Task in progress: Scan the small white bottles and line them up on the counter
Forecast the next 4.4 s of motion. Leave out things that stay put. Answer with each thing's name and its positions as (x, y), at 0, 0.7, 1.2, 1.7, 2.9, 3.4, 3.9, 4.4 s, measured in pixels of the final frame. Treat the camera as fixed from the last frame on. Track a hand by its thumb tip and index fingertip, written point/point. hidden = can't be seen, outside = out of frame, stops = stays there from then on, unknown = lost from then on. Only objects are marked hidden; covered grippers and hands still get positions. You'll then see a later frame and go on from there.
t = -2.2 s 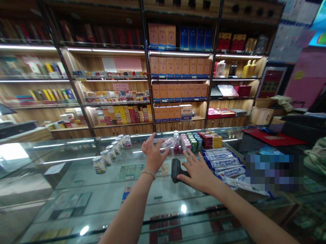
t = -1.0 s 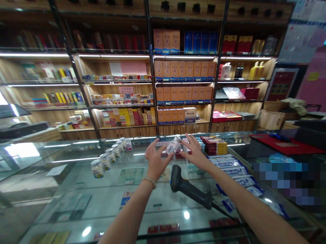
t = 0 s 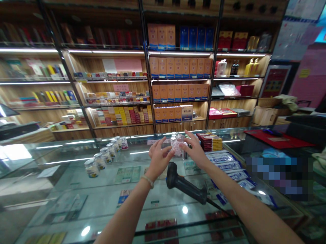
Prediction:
small white bottle with pink label: (177, 146) (176, 146) (180, 146) (175, 144) (172, 142) (141, 146) (114, 159) (114, 168)
left hand: (173, 151)/(174, 149) (172, 151)/(172, 151) (178, 156)/(174, 151) (175, 153)/(173, 150) (168, 147)/(168, 146) (137, 155)/(137, 155) (108, 169)/(108, 169) (109, 176)/(110, 177)
right hand: (179, 144)/(179, 143) (180, 144)/(178, 142) (180, 143)/(181, 143) (179, 145)/(178, 143) (175, 142)/(176, 142) (145, 149)/(145, 148) (117, 164)/(118, 163) (118, 170)/(118, 171)

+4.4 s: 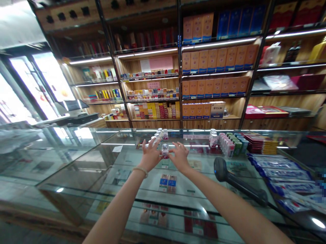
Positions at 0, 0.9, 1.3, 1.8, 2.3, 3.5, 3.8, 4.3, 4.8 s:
small white bottle with pink label: (165, 150) (165, 150) (164, 144) (164, 140) (164, 137) (165, 134) stops
left hand: (161, 156)/(162, 156) (160, 153)/(164, 144) (158, 148)/(163, 139) (158, 143)/(162, 135) (160, 144)/(163, 133) (163, 139)/(163, 126) (168, 136)/(168, 124) (187, 132)/(185, 121) (203, 133)/(200, 126)
right hand: (168, 153)/(168, 153) (169, 155)/(166, 145) (169, 149)/(167, 139) (168, 144)/(166, 135) (168, 142)/(166, 133) (170, 139)/(170, 127) (177, 137)/(176, 127) (201, 135)/(199, 126) (222, 136)/(219, 129)

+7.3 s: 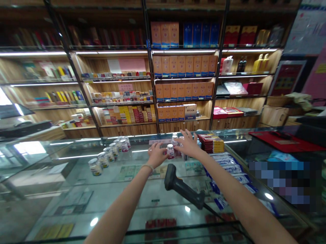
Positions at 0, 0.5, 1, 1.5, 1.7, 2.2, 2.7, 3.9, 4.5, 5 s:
left hand: (169, 156)/(167, 152) (168, 159)/(167, 157) (168, 154)/(168, 152) (169, 153)/(170, 151) (172, 156)/(171, 151) (171, 156)/(171, 152) (169, 154)/(170, 150) (170, 155)/(166, 143) (168, 158)/(166, 150) (168, 158)/(166, 151)
right hand: (175, 147)/(174, 140) (178, 160)/(176, 151) (176, 162)/(174, 148) (175, 159)/(175, 144) (174, 158)/(176, 141) (174, 161)/(176, 142) (175, 160)/(178, 142) (181, 152)/(181, 146) (181, 151)/(181, 149) (181, 151)/(180, 148)

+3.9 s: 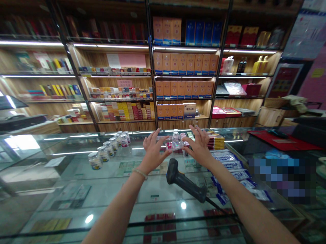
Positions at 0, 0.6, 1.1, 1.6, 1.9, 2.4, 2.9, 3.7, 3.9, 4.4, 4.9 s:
black handheld barcode scanner: (184, 182) (184, 182) (184, 182) (184, 182) (184, 182) (176, 177) (179, 176) (180, 176) (179, 175) (175, 171) (174, 174)
small white bottle with pink label: (174, 145) (174, 147) (173, 148) (172, 146) (169, 146) (169, 146) (166, 144) (165, 143) stops
left hand: (172, 149)/(168, 138) (170, 152)/(168, 144) (170, 153)/(168, 145) (168, 151)/(166, 144) (166, 151)/(165, 144) (166, 151)/(164, 144) (165, 149)/(162, 142) stops
right hand: (183, 147)/(183, 141) (182, 146)/(183, 144) (183, 145)/(182, 143) (180, 152)/(183, 136) (172, 186)/(180, 163) (175, 185)/(181, 172) (182, 185)/(181, 172) (183, 189)/(181, 173) (182, 186)/(181, 177) (178, 178)/(179, 168) (174, 182)/(176, 168)

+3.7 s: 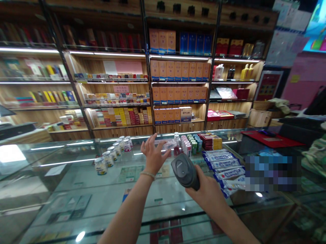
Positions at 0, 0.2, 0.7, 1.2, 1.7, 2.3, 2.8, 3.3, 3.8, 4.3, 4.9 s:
black handheld barcode scanner: (187, 174) (186, 173) (181, 170) (180, 174) (186, 182) stops
small white bottle with pink label: (170, 145) (170, 145) (169, 144) (168, 144) (168, 144) (169, 142) (172, 140) (174, 141) (172, 141) (171, 142) (155, 143)
left hand: (169, 149)/(166, 143) (169, 149)/(166, 143) (169, 149)/(165, 143) (168, 148)/(165, 142) (168, 148)/(165, 142) (169, 147)/(164, 141) (171, 147)/(166, 141) (168, 147)/(169, 143) (170, 147)/(167, 143) (170, 148)/(166, 144) (156, 147)/(151, 145)
right hand: (190, 185)/(187, 171) (190, 183)/(188, 175) (184, 177)/(184, 167) (180, 181)/(181, 168) (177, 192)/(178, 169) (175, 146)/(177, 143) (173, 143)/(174, 140) (173, 147)/(174, 143) (175, 145)/(175, 141) (172, 144)/(174, 143) (156, 143)/(158, 143)

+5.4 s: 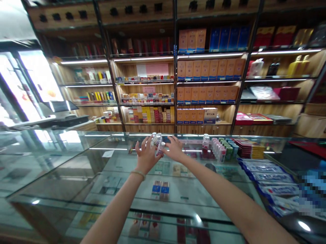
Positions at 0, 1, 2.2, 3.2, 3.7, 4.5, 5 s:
left hand: (161, 153)/(158, 151) (155, 156)/(156, 147) (154, 158)/(154, 146) (155, 158)/(156, 146) (161, 149)/(163, 138) (190, 145)/(189, 137) (199, 144)/(197, 136)
right hand: (161, 150)/(163, 148) (162, 159)/(161, 146) (161, 151)/(160, 141) (162, 155)/(161, 140) (174, 152)/(172, 140) (212, 150)/(209, 142) (219, 147)/(215, 141)

